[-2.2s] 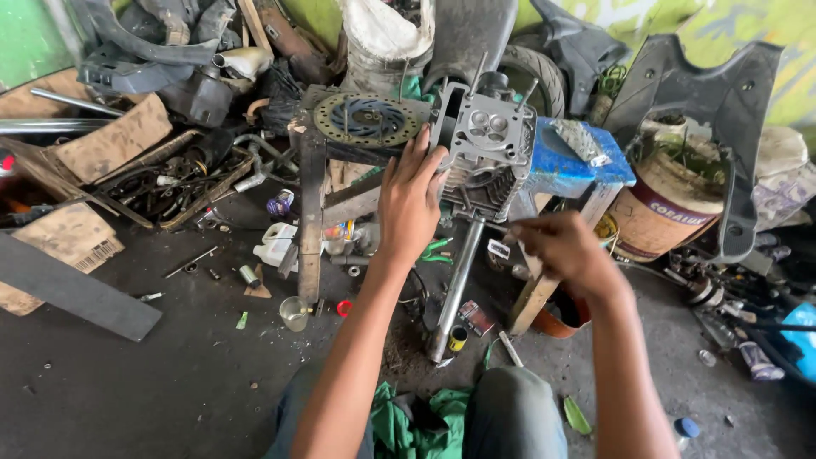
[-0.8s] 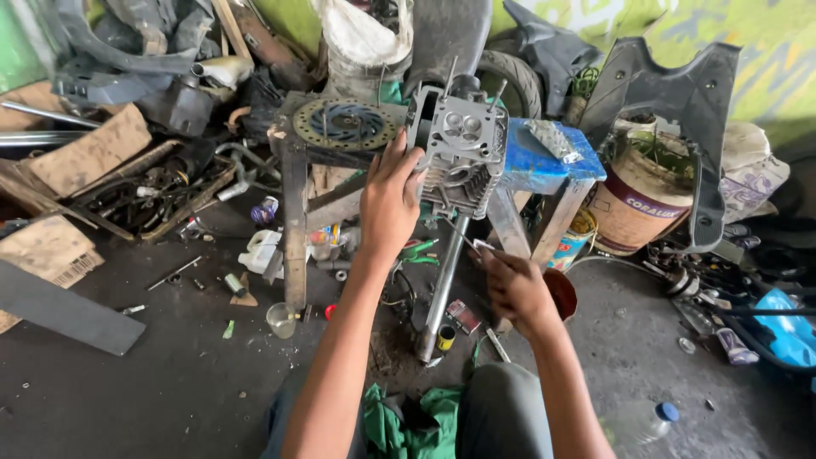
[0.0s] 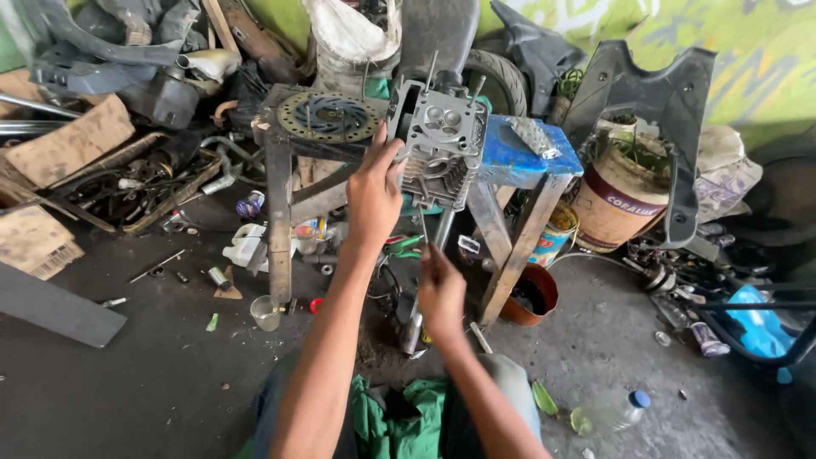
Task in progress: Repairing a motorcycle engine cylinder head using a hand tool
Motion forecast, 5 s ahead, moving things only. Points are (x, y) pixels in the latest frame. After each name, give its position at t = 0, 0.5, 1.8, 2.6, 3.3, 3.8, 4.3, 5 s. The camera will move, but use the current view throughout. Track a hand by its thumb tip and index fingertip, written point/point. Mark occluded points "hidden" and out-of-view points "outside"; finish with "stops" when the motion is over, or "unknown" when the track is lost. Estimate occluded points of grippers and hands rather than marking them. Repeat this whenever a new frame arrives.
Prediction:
metal hand tool with orange handle: (427, 249) (405, 232) (420, 260) (437, 238) (422, 245) (419, 243) (411, 260) (412, 259)
right hand: (423, 256)/(426, 247) (395, 233)/(393, 218) (422, 232)/(405, 247) (429, 237)/(432, 231) (418, 242)/(420, 235) (414, 234)/(419, 219) (417, 227)/(407, 217) (414, 232)/(403, 219)

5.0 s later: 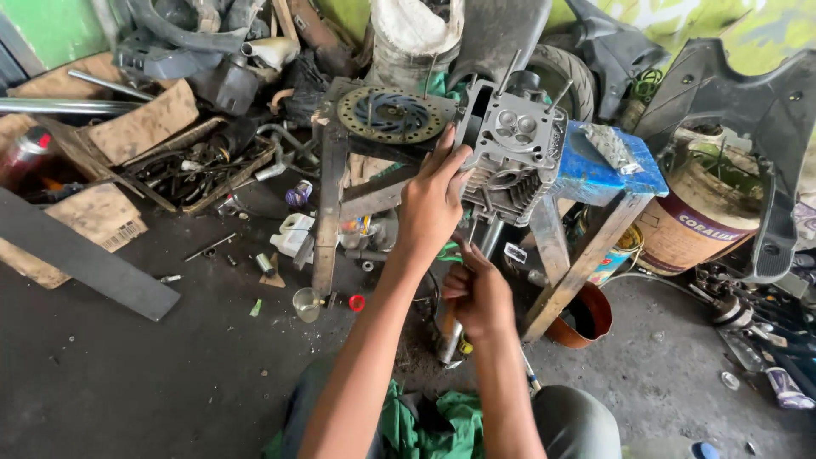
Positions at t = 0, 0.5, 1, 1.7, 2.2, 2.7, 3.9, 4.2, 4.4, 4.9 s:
metal hand tool with orange handle: (460, 273) (479, 273) (465, 269) (480, 260) (499, 234) (506, 263) (493, 254) (491, 242) (501, 247) (529, 260)
right hand: (466, 244)/(455, 229) (483, 251)/(470, 228) (473, 243)/(468, 229) (482, 239)/(483, 228) (495, 246)/(484, 235) (487, 236)/(473, 239) (496, 249)/(492, 251) (485, 238)/(484, 234) (502, 259)/(495, 246) (526, 269)/(520, 243)

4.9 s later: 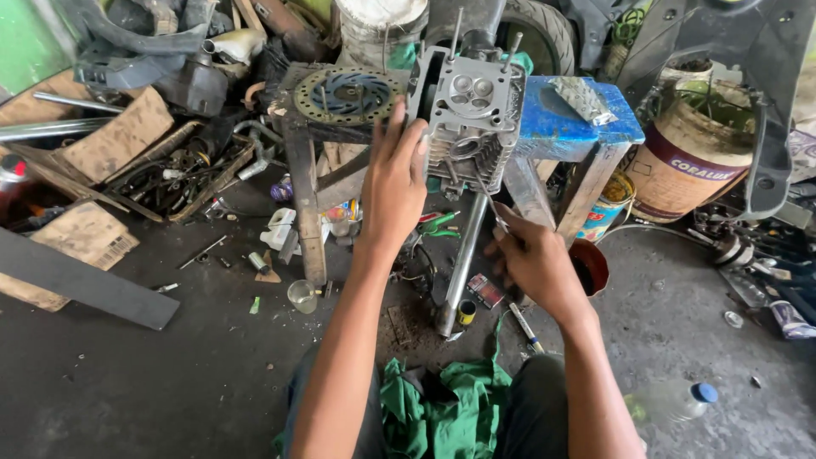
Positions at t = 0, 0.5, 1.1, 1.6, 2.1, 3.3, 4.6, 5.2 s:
metal hand tool with orange handle: (502, 227) (513, 215) (492, 214) (475, 211) (473, 207) (467, 197) (464, 206) (473, 206)
left hand: (422, 143)/(430, 127) (422, 136)/(431, 115) (425, 154)/(432, 122) (433, 135)/(436, 122) (404, 227)/(387, 196) (426, 260)/(429, 254) (440, 176)/(407, 143) (434, 177)/(399, 144)
right hand: (500, 237)/(493, 211) (509, 222)/(510, 207) (495, 232)/(497, 215) (476, 230)/(471, 215) (485, 228)/(483, 204) (472, 214)/(474, 198) (453, 212)/(452, 203) (466, 212)/(464, 205)

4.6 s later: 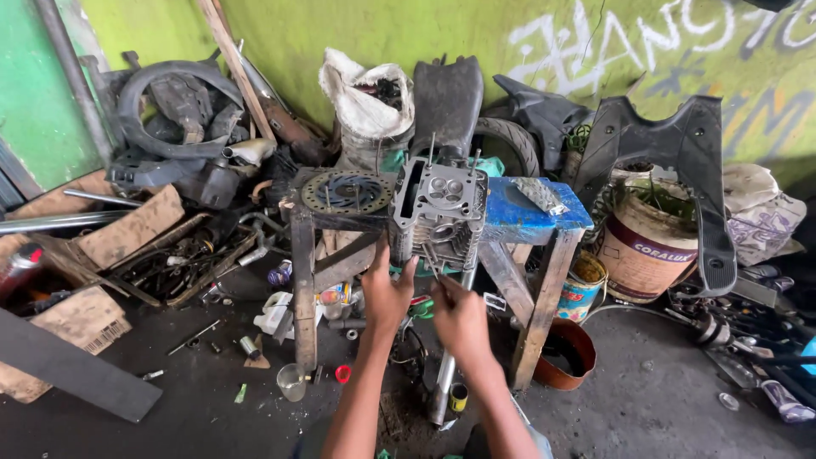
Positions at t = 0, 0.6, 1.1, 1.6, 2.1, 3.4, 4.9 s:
right hand: (431, 289)/(431, 282) (442, 290)/(441, 284) (443, 302)/(444, 290) (451, 306)/(448, 286) (453, 310)/(448, 273) (446, 299)/(441, 278) (454, 308)/(450, 282)

